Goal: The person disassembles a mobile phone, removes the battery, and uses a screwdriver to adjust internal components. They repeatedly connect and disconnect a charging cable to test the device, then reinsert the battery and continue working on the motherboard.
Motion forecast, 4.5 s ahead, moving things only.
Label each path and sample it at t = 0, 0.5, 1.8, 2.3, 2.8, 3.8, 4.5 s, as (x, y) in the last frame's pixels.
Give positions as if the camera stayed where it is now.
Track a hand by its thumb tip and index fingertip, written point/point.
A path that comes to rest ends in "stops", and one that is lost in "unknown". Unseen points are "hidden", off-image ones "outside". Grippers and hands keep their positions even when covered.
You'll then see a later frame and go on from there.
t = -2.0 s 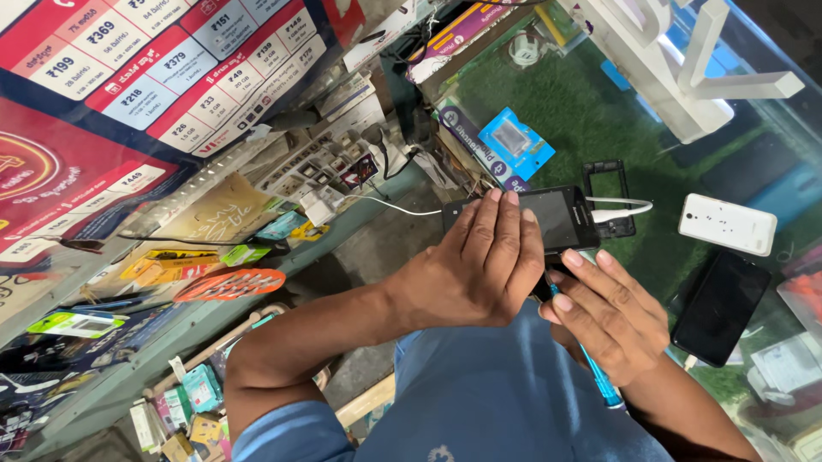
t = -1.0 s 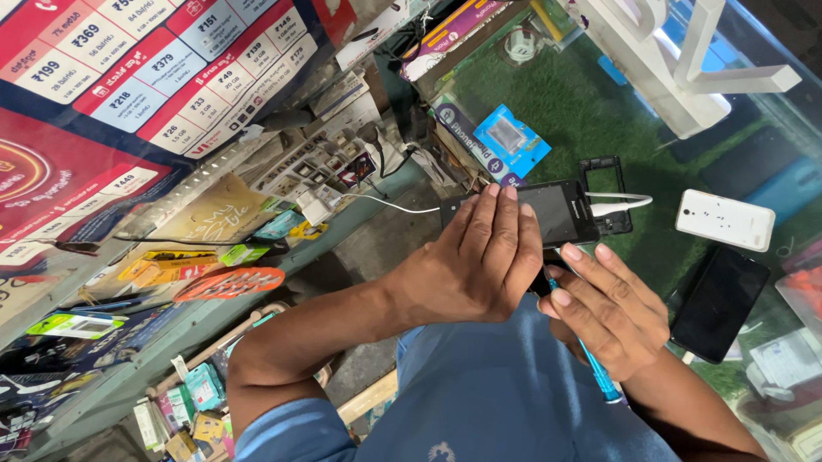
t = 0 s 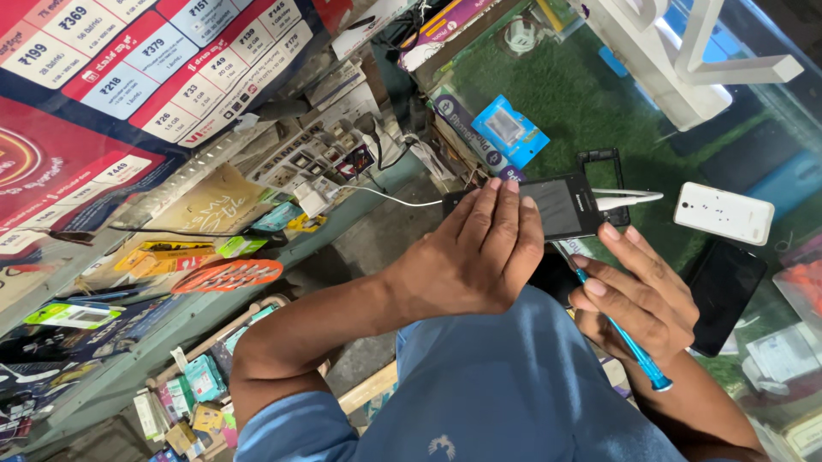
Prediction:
black Lenovo phone with open back: (538, 209) (536, 210) (536, 208) (515, 203) (517, 203) (525, 201) (525, 202)
blue screwdriver: (618, 329) (608, 333) (603, 320) (664, 274) (651, 273) (626, 294) (621, 303)
white charging cable: (636, 199) (629, 198) (630, 200) (620, 178) (625, 180) (611, 184) (610, 186)
left hand: (518, 231)/(520, 201) (516, 227)/(519, 201) (511, 226)/(518, 200) (514, 217)/(499, 205) (516, 218)/(506, 202) (503, 222)/(505, 195) (506, 223)/(508, 198)
right hand: (569, 290)/(597, 278) (562, 281)/(586, 273) (562, 267)/(587, 264) (630, 248)/(655, 238) (612, 247)/(627, 234) (579, 261)/(609, 248) (573, 267)/(607, 256)

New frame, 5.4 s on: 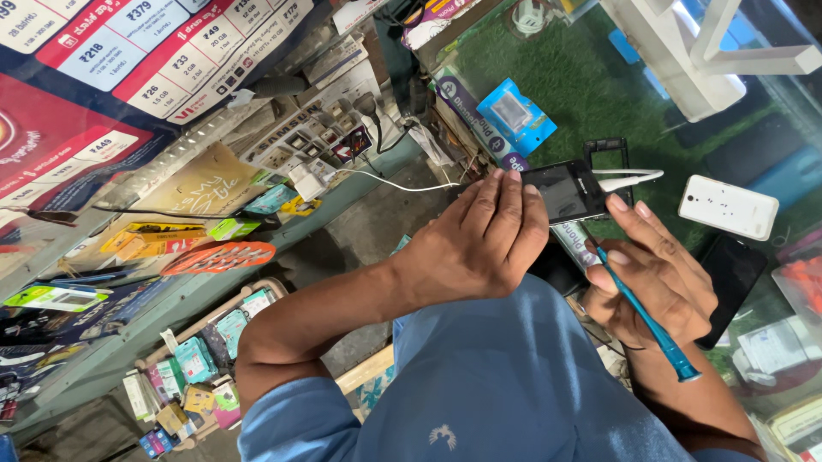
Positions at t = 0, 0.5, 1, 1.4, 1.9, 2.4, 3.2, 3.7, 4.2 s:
blue screwdriver: (637, 305) (637, 304) (638, 302) (633, 297) (618, 304) stops
right hand: (590, 262)/(627, 256) (589, 261)/(627, 255) (590, 257)/(629, 254) (588, 256)/(622, 250) (563, 274)/(607, 256) (563, 269)/(608, 253) (561, 265)/(605, 255) stops

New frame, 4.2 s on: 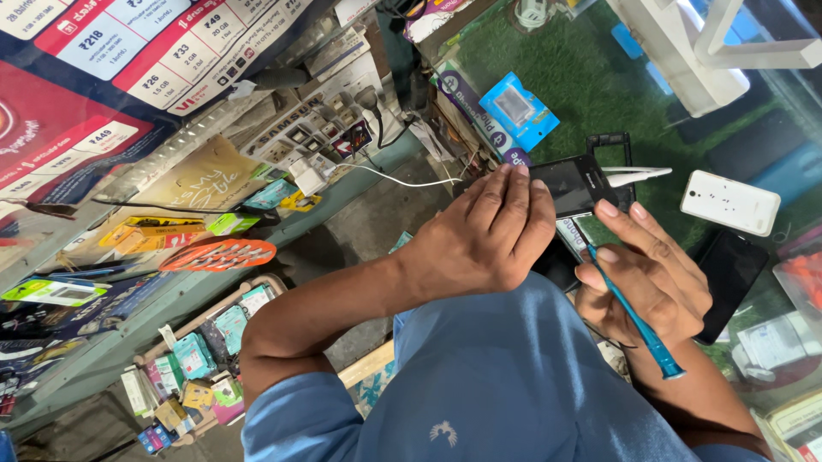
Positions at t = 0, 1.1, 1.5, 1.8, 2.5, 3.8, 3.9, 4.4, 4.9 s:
blue screwdriver: (624, 304) (616, 306) (614, 304) (607, 307) stops
right hand: (576, 262)/(621, 257) (568, 269)/(606, 258) (560, 265)/(601, 257) stops

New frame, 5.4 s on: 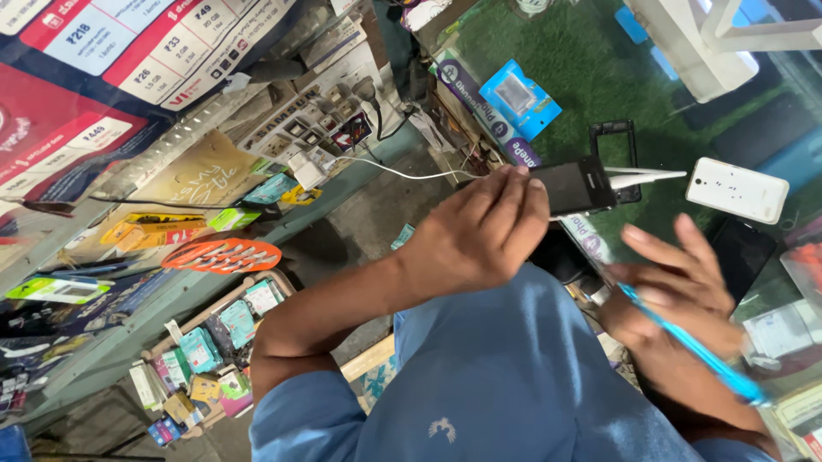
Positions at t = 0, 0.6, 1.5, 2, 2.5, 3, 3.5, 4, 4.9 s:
black Lenovo phone with open back: (550, 190) (518, 200) (523, 203) (523, 202) (526, 202) (524, 206) (541, 228) (552, 247) (556, 252)
blue screwdriver: (681, 336) (626, 185) (626, 182) (625, 189) (622, 191) (624, 198) (652, 243) (670, 273) (670, 282)
white charging cable: (652, 177) (609, 163) (620, 164) (623, 168) (623, 170) (630, 177) (656, 222) (675, 251) (678, 260)
left hand: (520, 210)/(530, 182) (509, 215)/(503, 206) (515, 219)/(509, 210) (516, 218)/(510, 206) (517, 217)/(511, 207) (519, 219)/(511, 204) (516, 243)/(524, 221) (534, 251)/(532, 234) (542, 258)/(535, 239)
right hand: (628, 288)/(661, 281) (592, 192)/(588, 180) (583, 184)/(592, 178) (581, 185)/(588, 182) (580, 183)/(584, 182) (585, 188)/(585, 184) (608, 230)/(606, 221) (626, 258)/(635, 246) (625, 257)/(624, 256)

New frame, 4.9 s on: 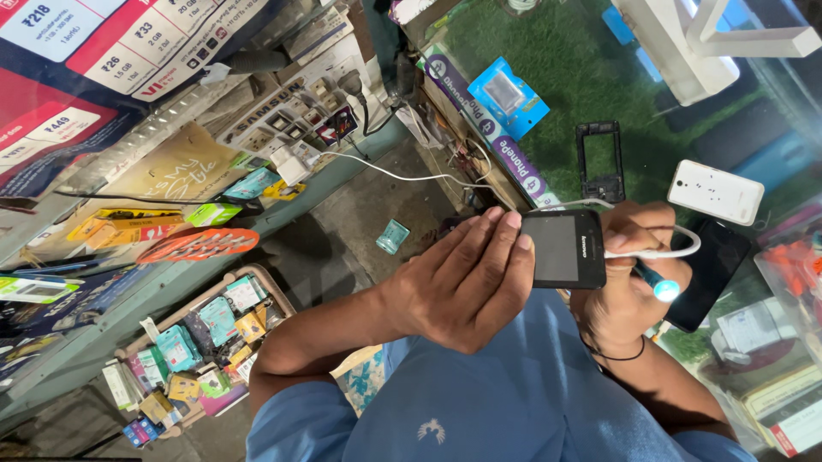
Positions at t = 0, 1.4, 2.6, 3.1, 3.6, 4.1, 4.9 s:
black Lenovo phone with open back: (537, 249) (529, 218) (521, 211) (531, 230) (548, 280) (552, 285) (555, 295)
blue screwdriver: (650, 276) (627, 230) (617, 214) (638, 254) (664, 337) (670, 343) (675, 358)
white charging cable: (658, 254) (641, 203) (630, 186) (649, 226) (686, 320) (694, 327) (697, 342)
left hand: (523, 256)/(516, 237) (501, 238)/(515, 216) (506, 232)/(506, 216) (502, 247)/(517, 222) (518, 277)/(527, 264) (521, 279)/(531, 266) (520, 301)/(529, 276)
right hand: (605, 252)/(605, 250) (591, 202)/(591, 200) (581, 192)/(581, 190) (601, 227)/(600, 220) (590, 290)/(625, 302) (579, 299)/(631, 307) (627, 322)/(635, 323)

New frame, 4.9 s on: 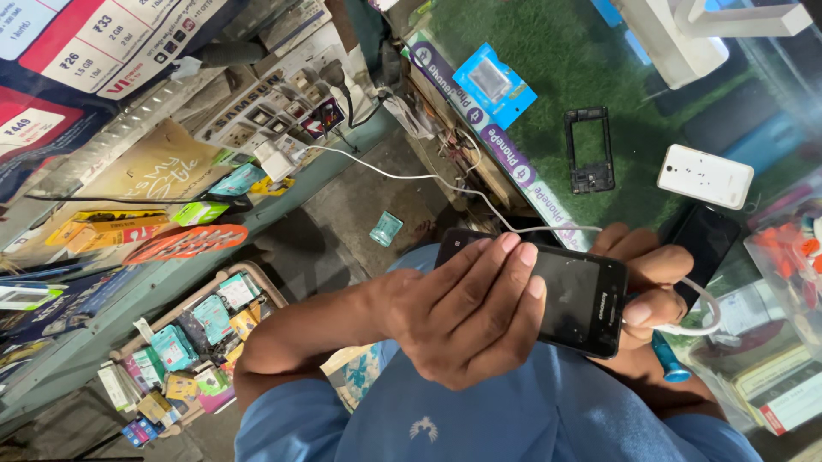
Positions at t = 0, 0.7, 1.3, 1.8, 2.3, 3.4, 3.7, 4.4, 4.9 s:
black Lenovo phone with open back: (545, 293) (545, 295) (542, 295) (541, 296) (534, 225) (523, 223) (527, 222) (531, 226) (533, 227)
blue screwdriver: (660, 346) (654, 350) (652, 348) (648, 343) (640, 252) (605, 276) (579, 312) (575, 323) (583, 313)
white charging cable: (681, 330) (676, 337) (676, 332) (673, 330) (648, 225) (611, 156) (614, 156) (617, 161) (622, 165)
left hand: (511, 299)/(519, 274) (513, 297)/(520, 284) (508, 300)/(517, 284) (506, 304)/(518, 284) (520, 234)/(524, 214) (528, 237)/(525, 228) (525, 238)/(524, 227) (525, 241)/(523, 234) (526, 242)/(523, 237)
right hand: (614, 313)/(623, 314) (617, 328)/(617, 326) (614, 323)/(614, 324) (611, 315)/(614, 318) (600, 224)/(601, 215) (573, 235)/(573, 226) (554, 252)/(550, 248) (547, 270)/(547, 265) (548, 274)/(558, 271)

